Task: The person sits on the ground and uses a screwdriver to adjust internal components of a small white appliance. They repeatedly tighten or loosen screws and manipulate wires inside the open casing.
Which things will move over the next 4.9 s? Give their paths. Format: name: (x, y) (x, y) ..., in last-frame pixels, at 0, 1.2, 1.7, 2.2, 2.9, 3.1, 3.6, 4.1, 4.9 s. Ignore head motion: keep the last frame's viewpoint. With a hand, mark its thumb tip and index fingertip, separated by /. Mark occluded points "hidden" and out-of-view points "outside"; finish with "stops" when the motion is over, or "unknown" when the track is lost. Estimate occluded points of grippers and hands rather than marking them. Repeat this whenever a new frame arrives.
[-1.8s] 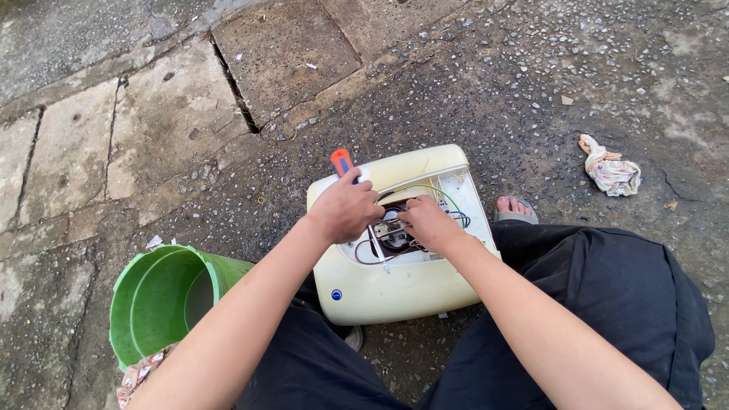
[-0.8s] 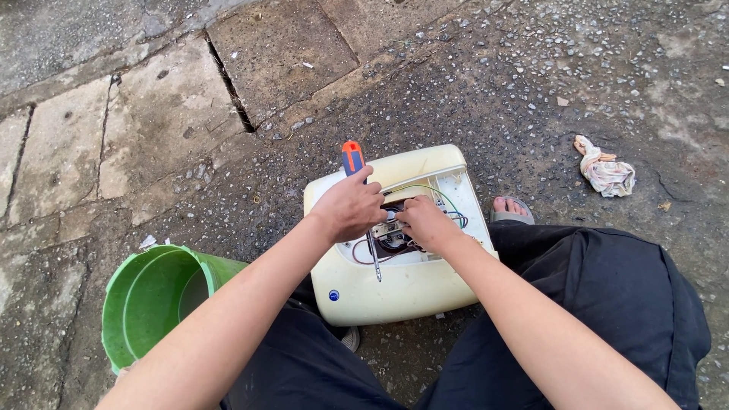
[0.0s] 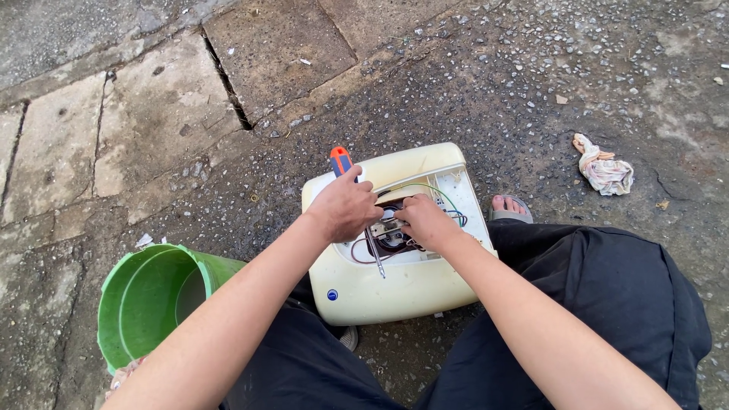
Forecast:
screwdriver with orange and blue handle: (359, 211) (357, 206) (344, 217) (356, 208) (358, 208) (359, 205) (342, 215) (352, 209) (350, 215)
left hand: (370, 217)/(365, 218) (361, 214)/(365, 214) (357, 225)/(352, 231) (360, 216)/(363, 214) (362, 217)/(364, 216) (363, 215)/(363, 217) (361, 216)/(350, 223) (358, 216)/(362, 213) (362, 217)/(354, 227)

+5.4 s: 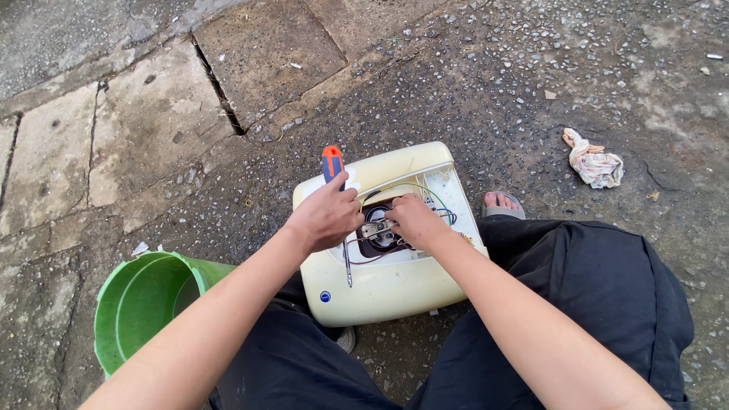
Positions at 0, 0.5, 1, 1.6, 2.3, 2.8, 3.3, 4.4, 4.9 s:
left hand: (347, 221)/(350, 217) (350, 220)/(351, 222) (347, 223)/(345, 233) (348, 223)/(349, 222) (345, 223)/(344, 233) (346, 228)/(345, 227) (355, 222)/(347, 226) (358, 219)/(347, 221) (347, 228)/(346, 227)

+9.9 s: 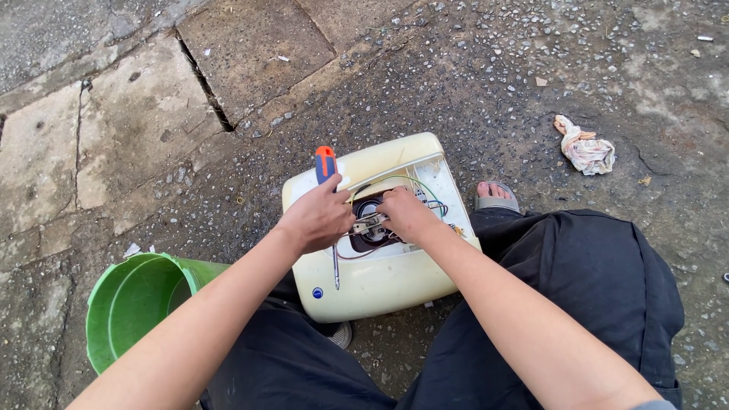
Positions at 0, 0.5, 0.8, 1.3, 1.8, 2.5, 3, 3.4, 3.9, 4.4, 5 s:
right hand: (383, 224)/(381, 215) (382, 223)/(383, 215) (383, 223)/(382, 216) (383, 223)/(381, 214) (382, 224)/(380, 215) (382, 224)/(380, 215) (383, 233)/(384, 228) (381, 233)/(379, 227) stops

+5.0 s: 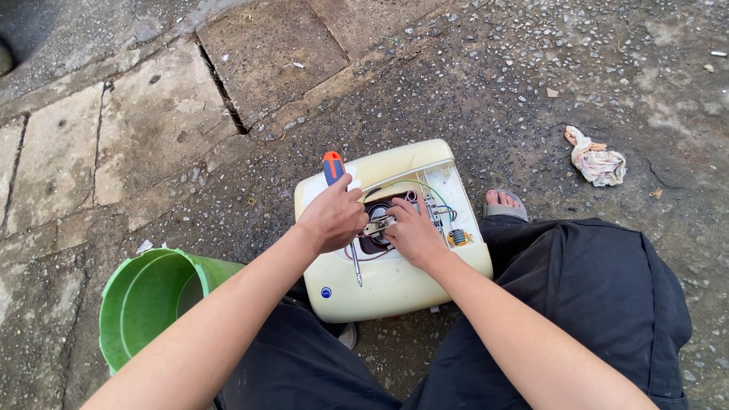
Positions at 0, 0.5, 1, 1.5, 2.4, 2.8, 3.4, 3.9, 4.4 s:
screwdriver with orange and blue handle: (345, 218) (335, 219) (351, 220) (335, 225) (350, 219) (342, 219) (349, 216) (334, 229) (351, 217)

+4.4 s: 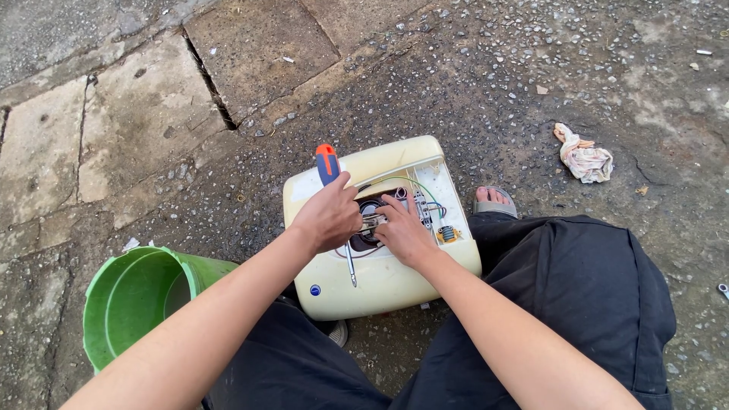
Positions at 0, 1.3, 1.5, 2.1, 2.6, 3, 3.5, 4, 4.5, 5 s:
screwdriver with orange and blue handle: (339, 214) (333, 212) (335, 212) (316, 215) (334, 221) (331, 217) (327, 219) (341, 217) (339, 216) (316, 214)

